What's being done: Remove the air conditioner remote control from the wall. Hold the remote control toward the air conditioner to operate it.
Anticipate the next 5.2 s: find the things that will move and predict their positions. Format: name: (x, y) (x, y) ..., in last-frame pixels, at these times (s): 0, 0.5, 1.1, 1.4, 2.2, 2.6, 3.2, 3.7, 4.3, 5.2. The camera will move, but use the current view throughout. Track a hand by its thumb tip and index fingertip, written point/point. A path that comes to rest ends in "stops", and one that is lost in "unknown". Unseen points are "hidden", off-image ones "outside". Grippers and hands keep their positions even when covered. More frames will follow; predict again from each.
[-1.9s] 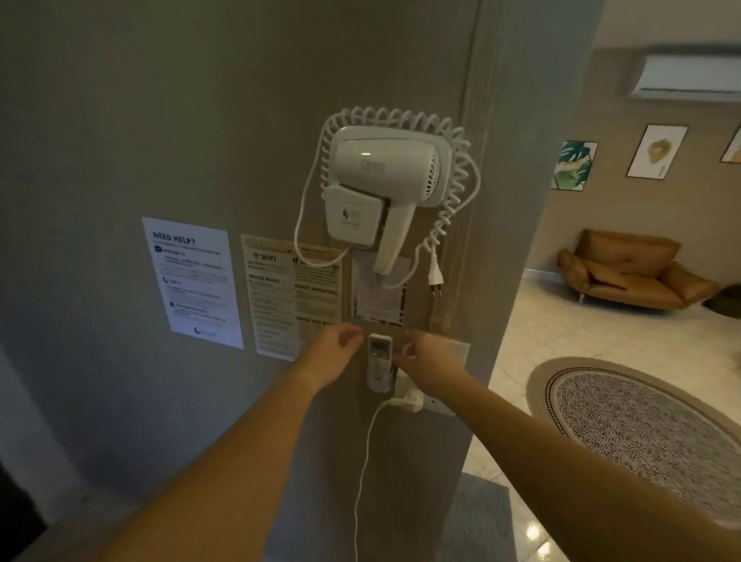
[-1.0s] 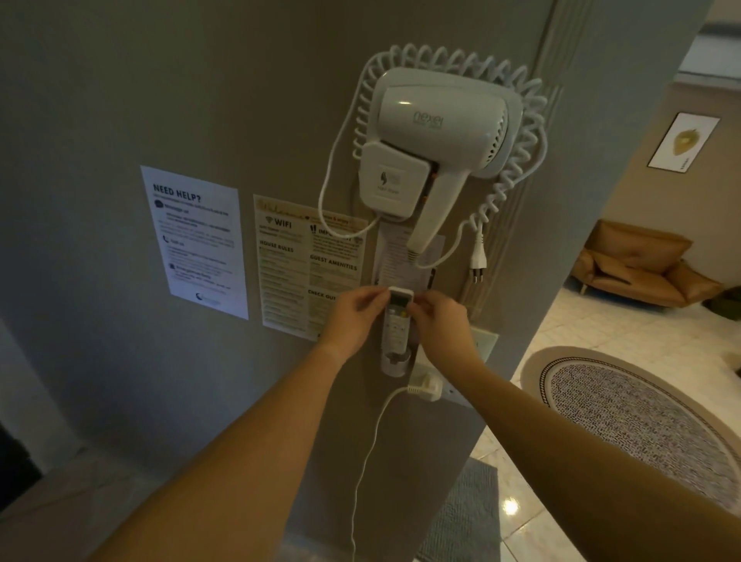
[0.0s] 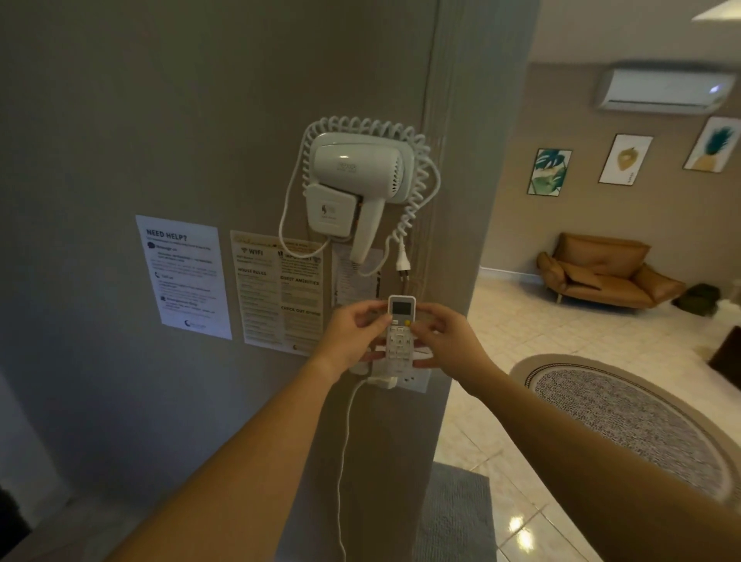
white air conditioner remote control: (401, 336) (551, 343) outside outside outside outside outside outside outside outside
left hand: (388, 318)/(393, 306) (541, 320)/(540, 303) outside outside outside outside outside outside outside outside
right hand: (414, 325)/(409, 308) (570, 332)/(561, 310) outside outside outside outside outside outside outside outside

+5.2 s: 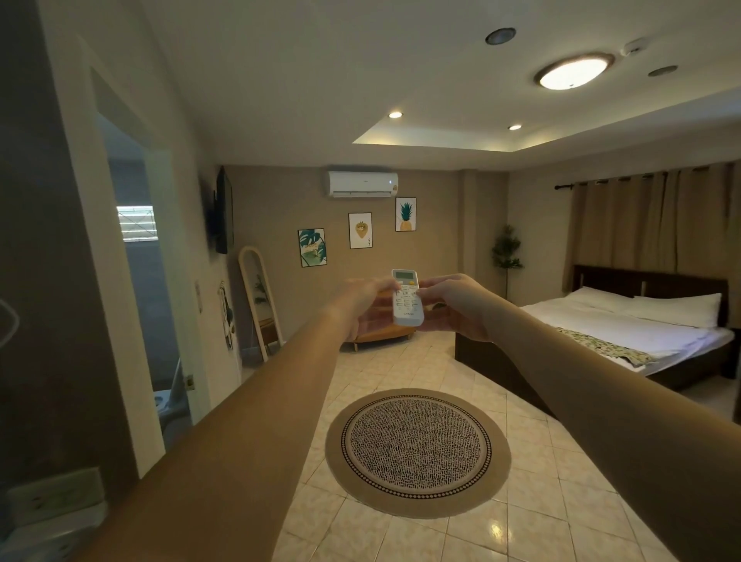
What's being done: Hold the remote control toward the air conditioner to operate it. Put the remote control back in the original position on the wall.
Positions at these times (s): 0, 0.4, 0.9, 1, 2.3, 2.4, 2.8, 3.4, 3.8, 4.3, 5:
white air conditioner remote control: (406, 298) (404, 299) (409, 307) (409, 308) (421, 307) (421, 307) (420, 318) (395, 346) (332, 361) (171, 391) outside
left hand: (399, 287)/(398, 293) (395, 289)/(395, 294) (402, 301)/(399, 291) (403, 303)/(401, 291) (414, 302)/(413, 286) (414, 304)/(413, 287) (412, 314)/(410, 295) (387, 342)/(383, 319) (323, 361)/(321, 335) (156, 390)/(161, 363) outside
right hand: (416, 299)/(409, 292) (413, 301)/(406, 294) (417, 305)/(414, 288) (420, 307)/(417, 286) (434, 308)/(428, 283) (435, 308)/(429, 283) (435, 318)/(427, 293) (413, 345)/(400, 317) (350, 361)/(338, 332) (188, 389)/(182, 359) outside

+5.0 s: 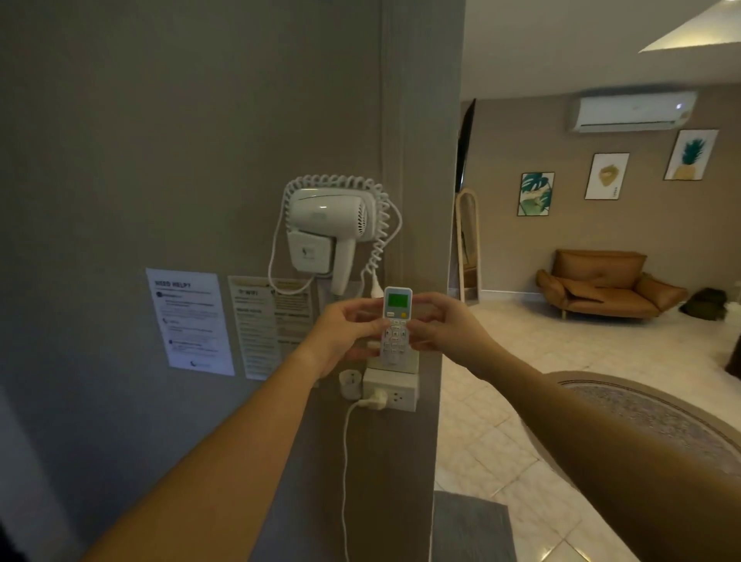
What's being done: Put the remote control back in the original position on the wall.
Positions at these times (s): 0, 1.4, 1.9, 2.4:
white air conditioner remote control: (396, 327) (346, 356) (346, 365) (346, 368)
left hand: (389, 327)/(390, 307) (341, 355)/(341, 340) (343, 353)/(343, 351) (339, 346)/(343, 352)
right hand: (409, 324)/(407, 303) (354, 351)/(353, 339) (357, 355)/(356, 349) (355, 361)/(355, 355)

